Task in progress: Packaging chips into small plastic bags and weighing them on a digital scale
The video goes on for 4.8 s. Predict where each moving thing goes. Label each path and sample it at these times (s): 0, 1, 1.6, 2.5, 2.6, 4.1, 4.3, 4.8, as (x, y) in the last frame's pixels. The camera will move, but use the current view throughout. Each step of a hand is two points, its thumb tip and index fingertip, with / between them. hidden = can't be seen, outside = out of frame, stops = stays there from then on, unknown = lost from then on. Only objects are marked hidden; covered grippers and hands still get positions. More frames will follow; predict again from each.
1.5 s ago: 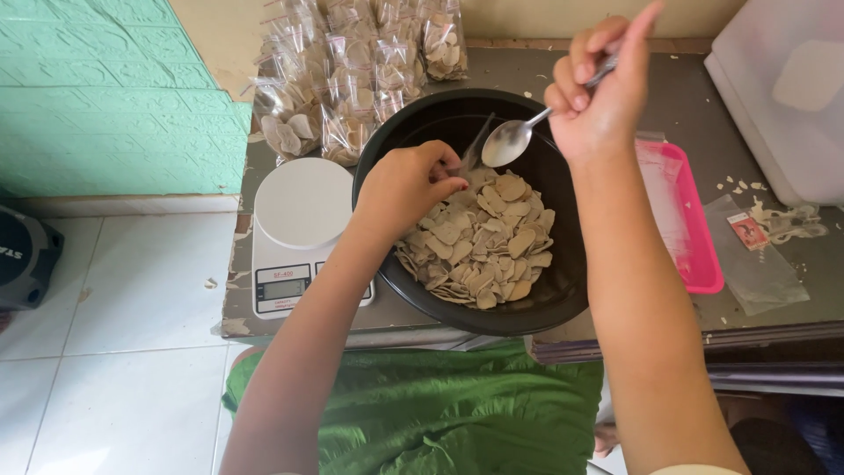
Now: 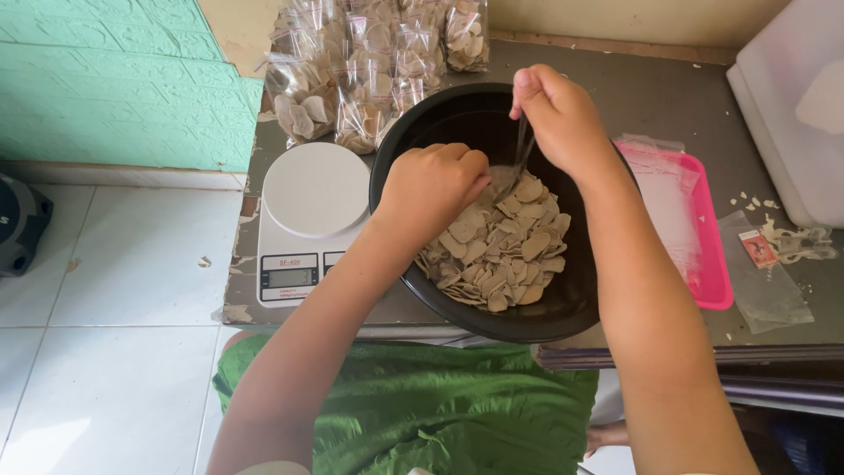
metal spoon: (522, 148) (522, 66) (501, 64) (496, 92) (499, 90) (472, 182) (481, 185) (464, 181)
small clear plastic bag: (491, 187) (495, 110) (458, 94) (466, 82) (460, 74) (478, 101) stops
left hand: (481, 173)/(463, 182) (438, 99)/(426, 81) (402, 90)/(422, 79) (397, 78)/(431, 87) (388, 77)/(422, 86) (413, 87)/(447, 105) stops
right hand: (522, 71)/(517, 113) (575, 45)/(596, 37) (571, 55)/(559, 48) (562, 80)/(547, 73) (570, 74)/(555, 74) (488, 144)/(482, 156) (489, 143)/(487, 157) (470, 148)/(469, 161)

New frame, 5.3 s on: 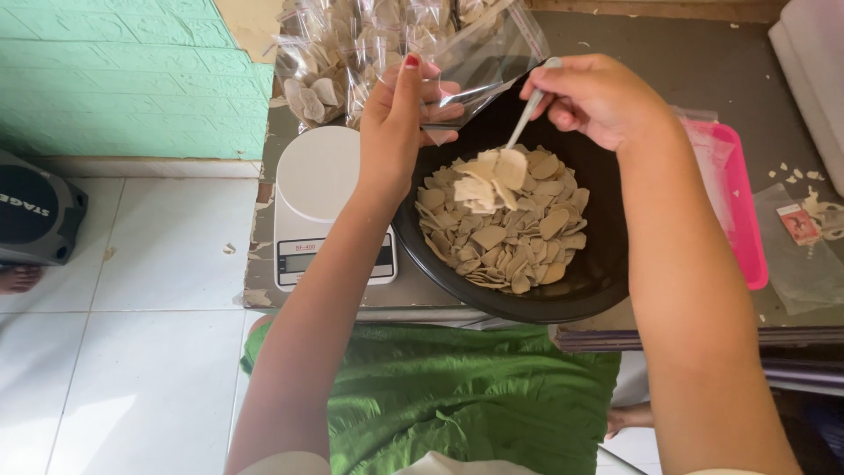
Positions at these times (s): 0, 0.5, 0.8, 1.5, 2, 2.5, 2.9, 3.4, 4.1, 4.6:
metal spoon: (518, 128) (603, 76) (635, 44) outside (500, 102) (454, 141) (462, 158) (456, 155) (499, 120) (610, 45)
small clear plastic bag: (475, 66) (491, 83) (488, 91) (474, 92) (420, 54) (432, 54) (436, 57) (437, 56) (438, 57) (470, 79)
left hand: (411, 60)/(438, 77) (433, 70)/(456, 82) (439, 69)/(461, 88) (422, 74)/(455, 80) (377, 67)/(416, 54) (430, 96)/(413, 58) (432, 92)/(418, 50) (430, 92)/(415, 53) (433, 90)/(422, 52) (459, 108)/(452, 69)
right hand: (533, 75)/(526, 96) (634, 4)/(618, 26) outside/(662, 3) outside (521, 44)/(508, 56) (468, 109)/(459, 120) (469, 124)/(468, 141) (466, 117)/(464, 131) (517, 76)/(503, 88) outside

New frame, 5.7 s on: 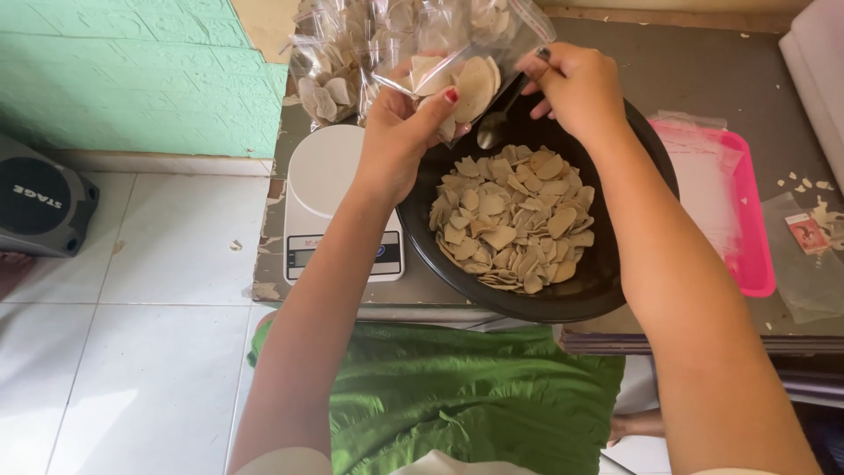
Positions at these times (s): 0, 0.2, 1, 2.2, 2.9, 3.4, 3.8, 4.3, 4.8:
metal spoon: (512, 98) (491, 126) (469, 153) (644, 28) outside (538, 87) (490, 124) (481, 160) (469, 154)
small clear plastic bag: (464, 66) (469, 69) (469, 76) (483, 89) (437, 47) (452, 60) (466, 76) stops
left hand: (455, 93)/(447, 55) (458, 95)/(448, 66) (459, 101)/(451, 65) (473, 111)/(469, 70) (420, 82)/(436, 82) (444, 97)/(442, 65) (454, 105)/(440, 60) stops
right hand: (530, 61)/(520, 73) (509, 85)/(506, 103) (483, 116)/(478, 128) outside outside (563, 34)/(549, 39) (504, 83)/(494, 86) (485, 128)/(482, 143) (488, 121)/(482, 130)

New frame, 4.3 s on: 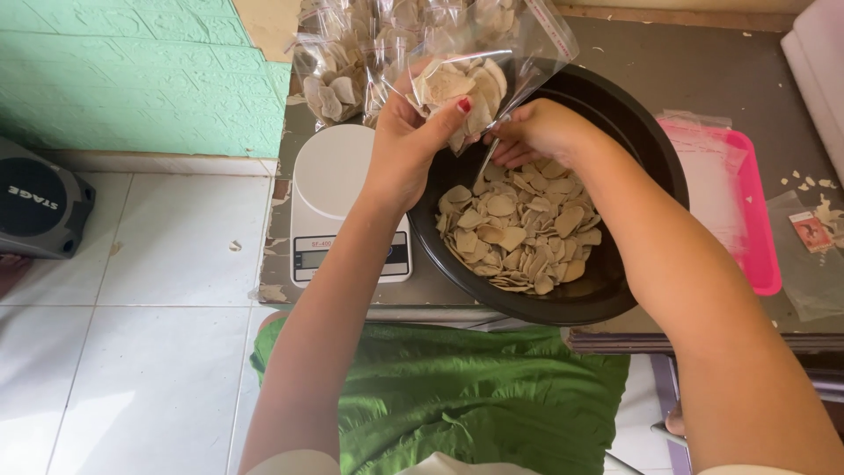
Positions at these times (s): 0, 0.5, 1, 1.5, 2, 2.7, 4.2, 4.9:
metal spoon: (487, 160) (474, 154) (484, 150) (548, 100) (632, 5) outside (461, 163) (510, 92)
small clear plastic bag: (475, 77) (471, 77) (470, 75) (459, 66) (472, 79) (456, 76) (457, 70) (445, 64)
left hand: (464, 106)/(450, 62) (463, 104)/(453, 62) (462, 101)/(450, 59) (458, 92)/(443, 53) (466, 103)/(450, 53) (450, 105)/(448, 74) (450, 89)/(433, 70) (443, 95)/(425, 57)
right hand: (490, 127)/(487, 142) (493, 121)/(487, 130) (488, 113)/(487, 124) (563, 35)/(544, 58) outside outside (457, 122)/(458, 129) (517, 50)/(510, 69)

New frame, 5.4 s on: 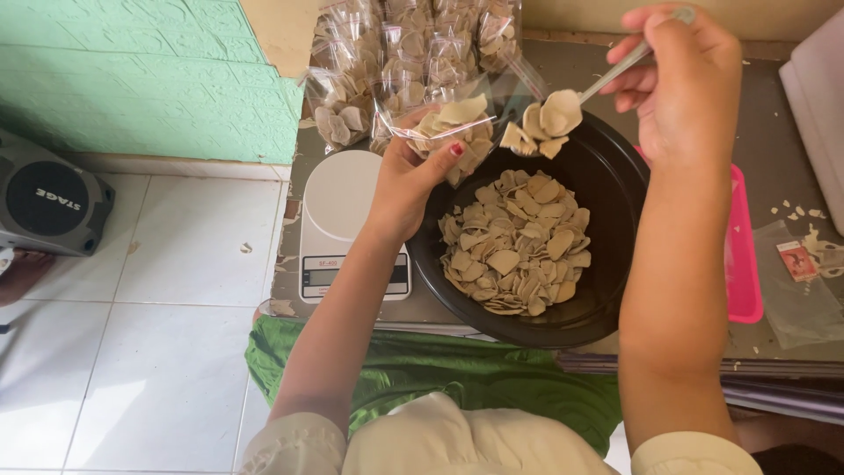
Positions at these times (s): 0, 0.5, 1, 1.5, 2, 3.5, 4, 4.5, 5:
metal spoon: (607, 79) (567, 66) (552, 90) (489, 149) (462, 199) (603, 74) (574, 38) (567, 64) (490, 114)
small clear plastic bag: (459, 125) (475, 128) (427, 99) (434, 114) (445, 115) (462, 128) (443, 117) (426, 107) (434, 117)
left hand: (456, 148)/(440, 109) (464, 157)/(454, 113) (408, 135)/(423, 106) (439, 143)/(430, 113) (448, 153)/(426, 107) (464, 157)/(447, 116) (435, 144)/(451, 135) (424, 136)/(434, 117) (441, 144)/(448, 111)
right hand: (653, 28)/(623, 27) (636, 2)/(611, 7) (585, 37)/(568, 39) (492, 115)/(482, 125) (455, 168)/(449, 171) (689, 7)/(664, 24) (662, 46)/(663, 7) (631, 17)/(608, 8) (482, 121)/(479, 115)

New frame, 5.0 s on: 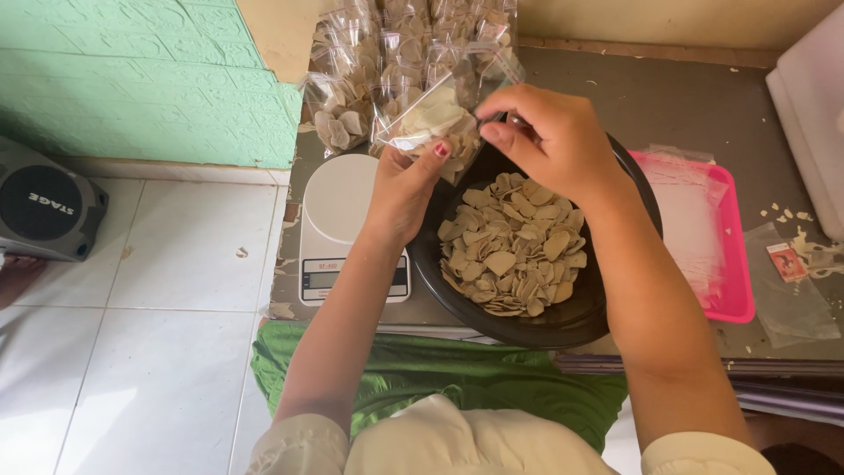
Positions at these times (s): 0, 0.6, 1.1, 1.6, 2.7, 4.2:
metal spoon: (493, 119) (554, 118) (502, 124) stops
small clear plastic bag: (438, 121) (494, 140) (438, 117) (342, 173) (357, 196) (326, 183)
left hand: (445, 148)/(451, 116) (493, 191)/(482, 130) (452, 156)/(426, 112) (356, 198)/(326, 172) (355, 210)/(325, 189) (286, 175)/(297, 177)
right hand: (485, 126)/(482, 119) (521, 120)/(518, 126) (513, 127)/(492, 87) (506, 130)/(491, 94) stops

